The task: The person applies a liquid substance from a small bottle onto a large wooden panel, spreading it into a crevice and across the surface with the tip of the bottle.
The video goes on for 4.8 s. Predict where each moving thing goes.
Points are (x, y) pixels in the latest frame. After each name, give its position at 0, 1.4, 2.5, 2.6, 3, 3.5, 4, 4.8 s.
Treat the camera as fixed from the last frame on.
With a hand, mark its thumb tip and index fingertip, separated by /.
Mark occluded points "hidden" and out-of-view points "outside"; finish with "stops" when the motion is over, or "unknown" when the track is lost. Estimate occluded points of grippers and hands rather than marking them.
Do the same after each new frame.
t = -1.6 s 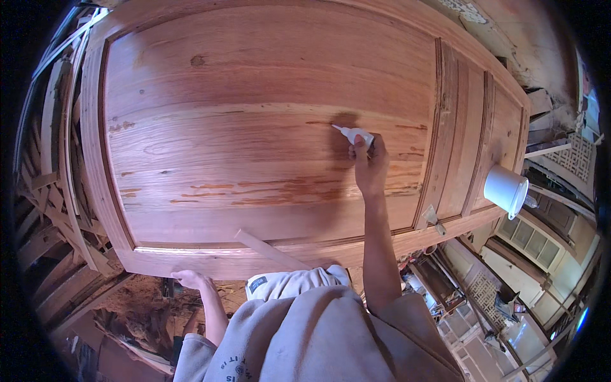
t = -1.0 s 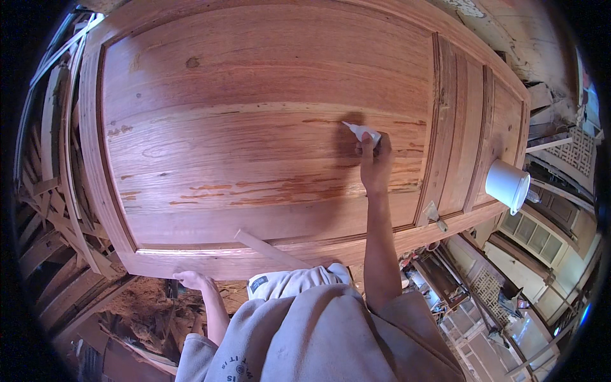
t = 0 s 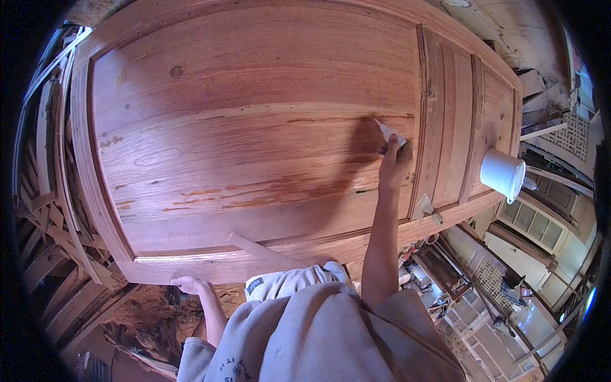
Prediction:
small white glue bottle with pointed nozzle: (391, 135) (335, 144) (319, 132) (305, 134) (258, 137) (286, 132) (282, 143) (296, 140)
right hand: (392, 135)/(388, 139) (342, 147)/(337, 148) (318, 131)/(318, 137) (307, 134)/(308, 139) (255, 140)/(261, 142) (284, 133)/(289, 136) (281, 144)/(286, 150) (297, 141)/(300, 145)

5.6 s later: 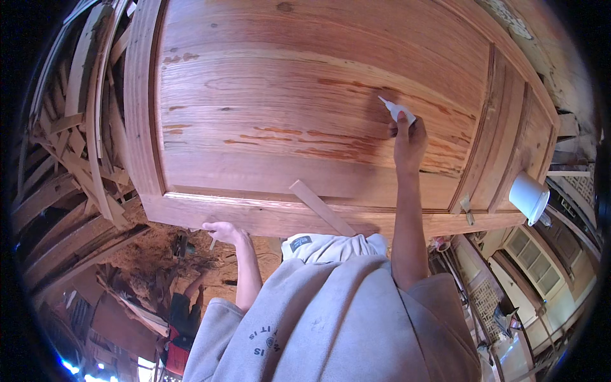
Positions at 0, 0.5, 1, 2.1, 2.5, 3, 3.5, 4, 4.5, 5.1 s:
small white glue bottle with pointed nozzle: (399, 113) (382, 112) (403, 119) (402, 115) (419, 122) (421, 122) (437, 149) (423, 146) (430, 148) (429, 145)
right hand: (401, 112)/(399, 119) (383, 113)/(382, 118) (403, 119)/(401, 126) (405, 114)/(402, 121) (421, 122)/(418, 130) (422, 122)/(420, 130) (444, 153)/(438, 150) (425, 148)/(421, 150) (432, 149)/(426, 154) (430, 147)/(426, 151)

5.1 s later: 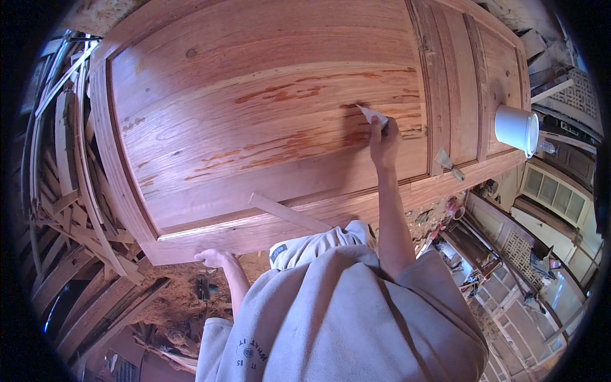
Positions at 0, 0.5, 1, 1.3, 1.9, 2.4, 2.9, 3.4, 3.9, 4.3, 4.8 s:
small white glue bottle with pointed nozzle: (374, 117) (389, 115) (400, 113) (411, 111) (322, 125) (287, 121) (313, 115) (254, 116) (201, 125) (190, 126) (186, 125)
left hand: (195, 256)/(207, 252) (195, 256)/(209, 251) (193, 256)/(206, 251) (195, 257)/(207, 250) (175, 261)/(186, 255) (177, 259)/(189, 256) (177, 259)/(191, 255) (178, 259)/(191, 257) stops
right hand: (375, 117)/(375, 123) (390, 115)/(390, 126) (400, 114)/(400, 124) (414, 112)/(410, 116) (329, 126)/(327, 125) (285, 123)/(293, 123) (310, 116)/(318, 117) (252, 116)/(259, 119) (197, 125)/(207, 124) (187, 127)/(197, 125) (184, 127)/(193, 124)

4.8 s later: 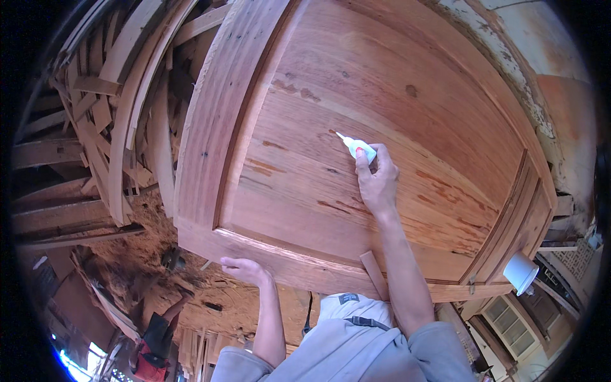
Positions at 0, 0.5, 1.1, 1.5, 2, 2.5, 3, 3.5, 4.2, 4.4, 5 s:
small white glue bottle with pointed nozzle: (359, 149) (384, 161) (364, 149) (381, 157) (384, 166) (396, 170) (394, 165) (408, 174) (422, 184) (427, 188) (417, 202)
right hand: (359, 152)/(364, 153) (382, 161)/(385, 163) (364, 151)/(370, 154) (379, 158)/(384, 162) (383, 167)/(384, 170) (395, 172)/(396, 175) (393, 166)/(394, 169) (408, 175)/(409, 177) (424, 185)/(423, 190) (428, 189)/(426, 195) (423, 203)/(413, 201)

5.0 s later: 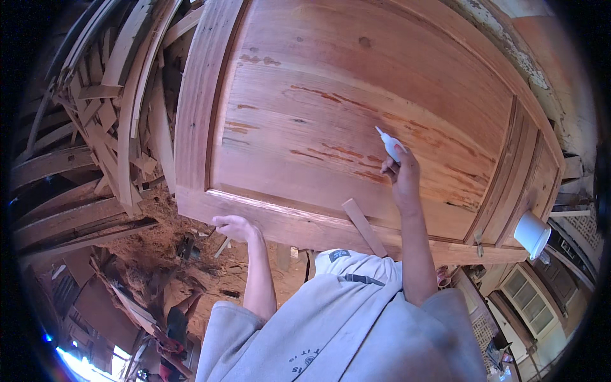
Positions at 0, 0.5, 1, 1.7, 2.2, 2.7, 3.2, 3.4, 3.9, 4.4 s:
small white glue bottle with pointed nozzle: (392, 146) (366, 129) (363, 127) (364, 127) (379, 131) (398, 139) (428, 187) (430, 204) (410, 232) (381, 232)
left hand: (213, 220)/(224, 222) (213, 221)/(224, 221) (214, 220)/(224, 222) (213, 219)/(225, 221) (213, 219)/(225, 220) (213, 218)/(225, 220) (211, 212)/(223, 216) (203, 207)/(215, 206) (290, 282)/(288, 277) (224, 240)/(206, 230)
right hand: (398, 146)/(390, 147) (366, 129)/(367, 135) (362, 128)/(366, 132) (362, 126)/(366, 131) (378, 131)/(384, 138) (397, 138)/(400, 147) (435, 191)/(427, 193) (435, 208)/(427, 208) (414, 236)/(408, 233) (387, 234)/(381, 229)

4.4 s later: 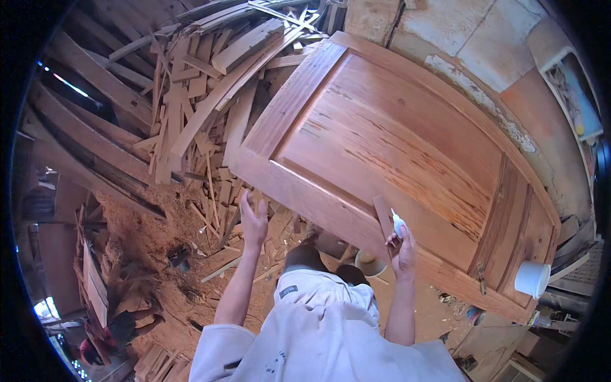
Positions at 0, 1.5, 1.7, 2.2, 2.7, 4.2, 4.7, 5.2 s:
small white glue bottle with pointed nozzle: (399, 226) (336, 113) (341, 113) (335, 111) (335, 106) (360, 112) (367, 137) (377, 137)
left hand: (263, 202)/(248, 192) (275, 113)/(267, 119) stops
right hand: (404, 226)/(399, 226) (334, 109)/(339, 117) (340, 109)/(345, 116) (333, 107)/(339, 113) (333, 103)/(338, 110) (358, 110)/(361, 117) (371, 135)/(367, 138) (381, 135)/(375, 138)

